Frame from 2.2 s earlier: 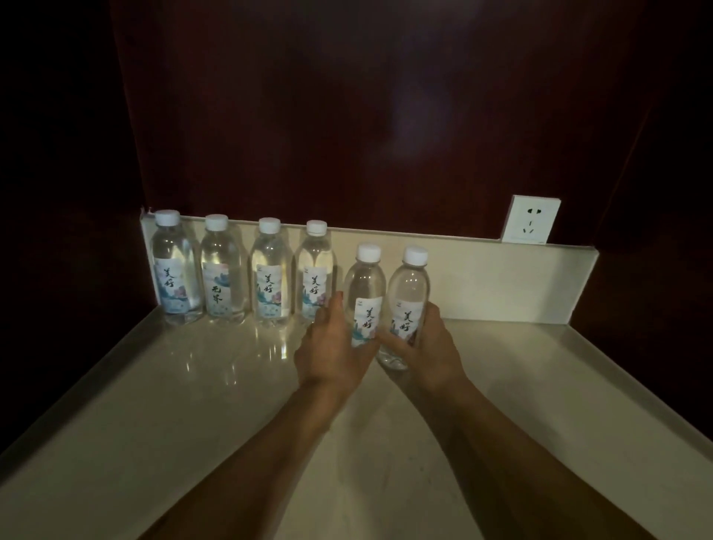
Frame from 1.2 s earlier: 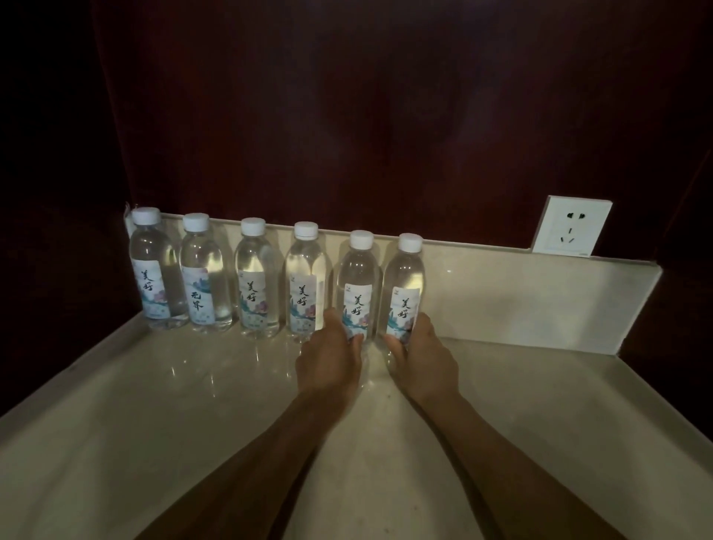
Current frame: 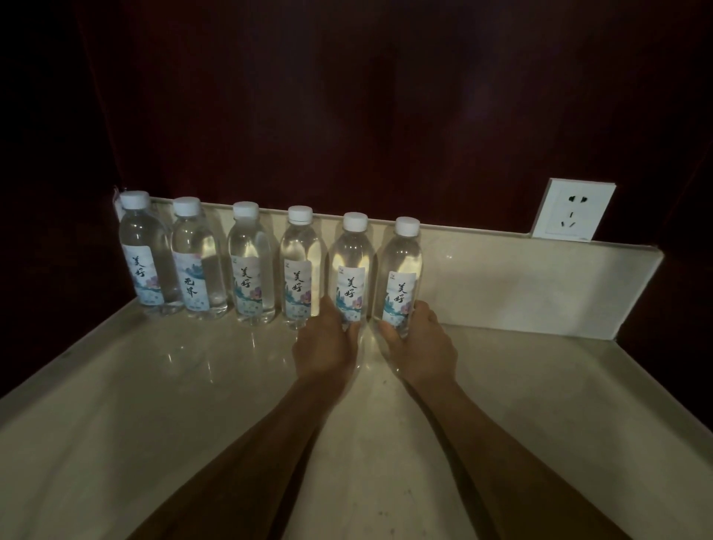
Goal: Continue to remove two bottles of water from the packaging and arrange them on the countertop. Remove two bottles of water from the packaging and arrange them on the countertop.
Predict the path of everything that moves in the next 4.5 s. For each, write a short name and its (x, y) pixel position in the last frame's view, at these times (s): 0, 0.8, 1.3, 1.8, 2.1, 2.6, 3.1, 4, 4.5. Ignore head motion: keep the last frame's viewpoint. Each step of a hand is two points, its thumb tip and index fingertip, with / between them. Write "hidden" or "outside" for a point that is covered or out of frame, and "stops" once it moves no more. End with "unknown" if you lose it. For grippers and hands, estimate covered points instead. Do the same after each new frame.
left hand: (357, 315)/(331, 299) (360, 317)/(338, 304) (366, 343)/(351, 328) outside unknown
right hand: (379, 319)/(409, 311) (376, 321)/(410, 308) (380, 344)/(396, 323) outside unknown

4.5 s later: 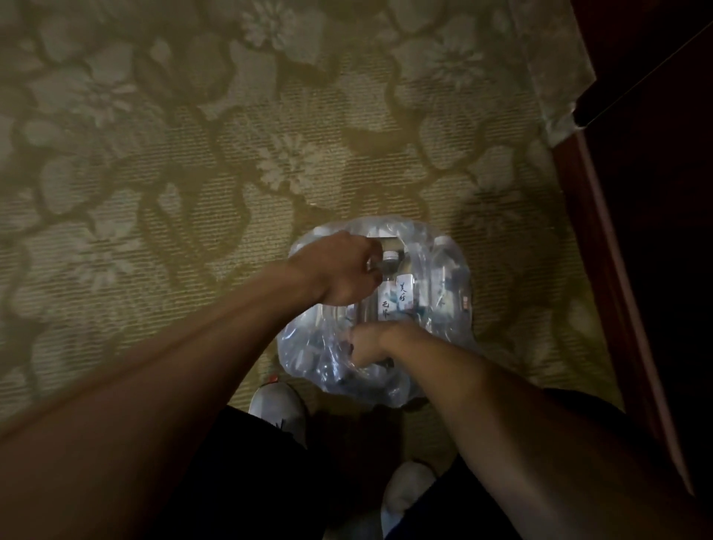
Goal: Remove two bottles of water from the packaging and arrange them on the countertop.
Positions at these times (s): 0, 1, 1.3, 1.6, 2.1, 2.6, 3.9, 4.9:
clear water bottle with white cap: (365, 312) (365, 228) (346, 260) (344, 257) (346, 264) (447, 267) hidden hidden
clear water bottle with white cap: hidden hidden hidden (414, 290) (383, 303) (503, 331) hidden hidden
left hand: (381, 268)/(379, 262) (380, 256)/(388, 235) (377, 269)/(341, 266) (380, 258)/(340, 251) (380, 264)/(339, 245) (577, 185)/(425, 290) unknown
right hand: (356, 357)/(343, 351) (390, 186)/(375, 205) (361, 290)/(373, 295) (369, 287)/(422, 268) (351, 287)/(365, 311) (492, 282)/(470, 334) unknown

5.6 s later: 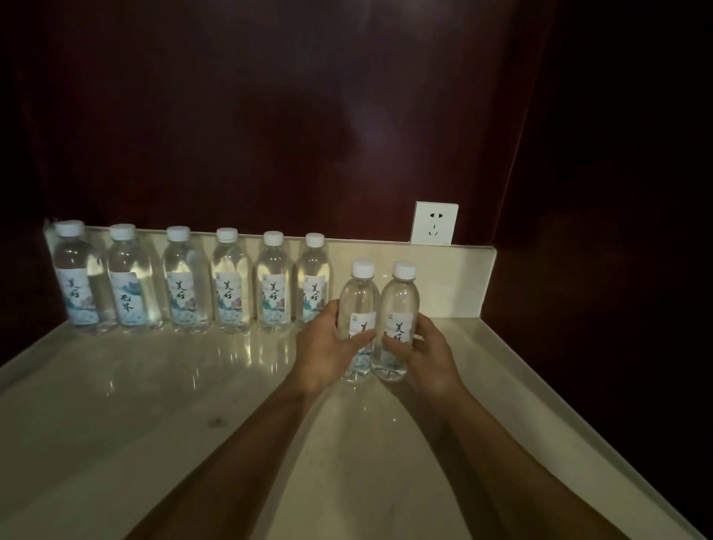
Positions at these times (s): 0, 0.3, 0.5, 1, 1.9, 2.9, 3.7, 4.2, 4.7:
clear water bottle with white cap: (358, 321) (364, 311) (363, 308) (361, 292) (357, 281) (355, 280) (355, 281) (357, 281) (368, 282)
clear water bottle with white cap: (397, 322) (401, 317) (400, 311) (394, 294) (391, 282) (391, 283) (391, 282) (392, 283) (400, 283)
left hand: (376, 329)/(360, 309) (385, 331)/(356, 308) (383, 339)/(346, 317) (372, 323)/(343, 308) (365, 312)/(344, 308) (363, 312)/(342, 308) (364, 315)/(340, 309) (370, 314)/(334, 303) (361, 328)/(337, 320)
right hand: (380, 339)/(394, 315) (382, 343)/(400, 318) (376, 352)/(399, 330) (378, 328)/(397, 317) (377, 314)/(396, 309) (376, 317)/(397, 313) (377, 317)/(397, 312) (376, 319)/(405, 305) (383, 325)/(385, 318)

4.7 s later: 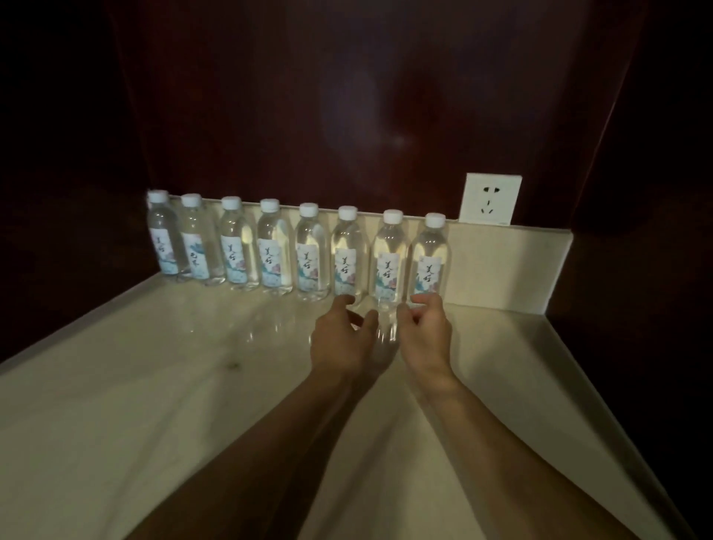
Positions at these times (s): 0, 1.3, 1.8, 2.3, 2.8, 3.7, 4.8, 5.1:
right hand: (403, 307)/(408, 300) outside unknown

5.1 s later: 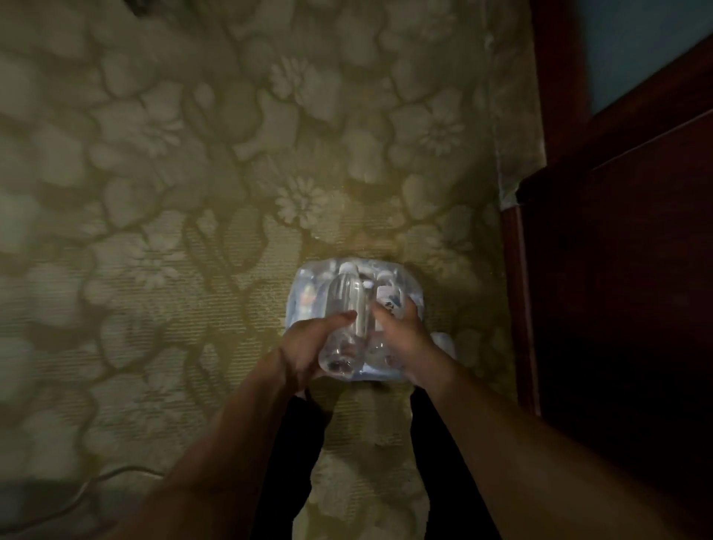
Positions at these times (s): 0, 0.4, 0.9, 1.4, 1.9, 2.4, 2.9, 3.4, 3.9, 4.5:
clear water bottle with white cap: (346, 317) (300, 245) hidden hidden hidden hidden hidden hidden hidden hidden
clear water bottle with white cap: (387, 318) (485, 259) hidden hidden hidden hidden hidden hidden hidden hidden
left hand: (363, 316)/(357, 317) (445, 338)/(408, 306) unknown
right hand: (367, 289)/(396, 291) (422, 283)/(462, 260) unknown

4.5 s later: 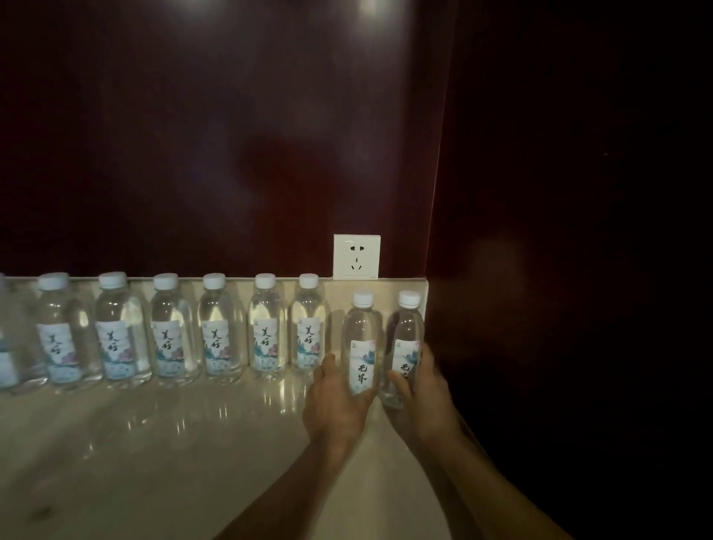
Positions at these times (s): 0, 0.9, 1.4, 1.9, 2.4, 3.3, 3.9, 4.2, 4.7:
clear water bottle with white cap: (361, 349) (361, 330) (359, 326) (358, 325) (356, 324) (354, 324) (354, 324) (357, 325) (368, 308)
clear water bottle with white cap: (403, 349) (400, 331) (397, 326) (396, 324) (397, 324) (394, 322) (394, 323) (397, 324) (408, 307)
left hand: (377, 385)/(340, 355) (371, 360)/(349, 351) (370, 353)/(348, 348) (370, 354)/(348, 351) (367, 353)/(347, 353) (367, 353)/(345, 353) (367, 357)/(347, 357) (372, 366)/(348, 365) (306, 353)/(294, 351)
right hand: (390, 372)/(412, 342) (379, 358)/(406, 336) (383, 354)/(404, 345) (382, 361)/(403, 352) (378, 359)/(396, 341) (373, 356)/(390, 342) (369, 354)/(395, 342) (371, 357)/(401, 349) (352, 346)/(346, 359)

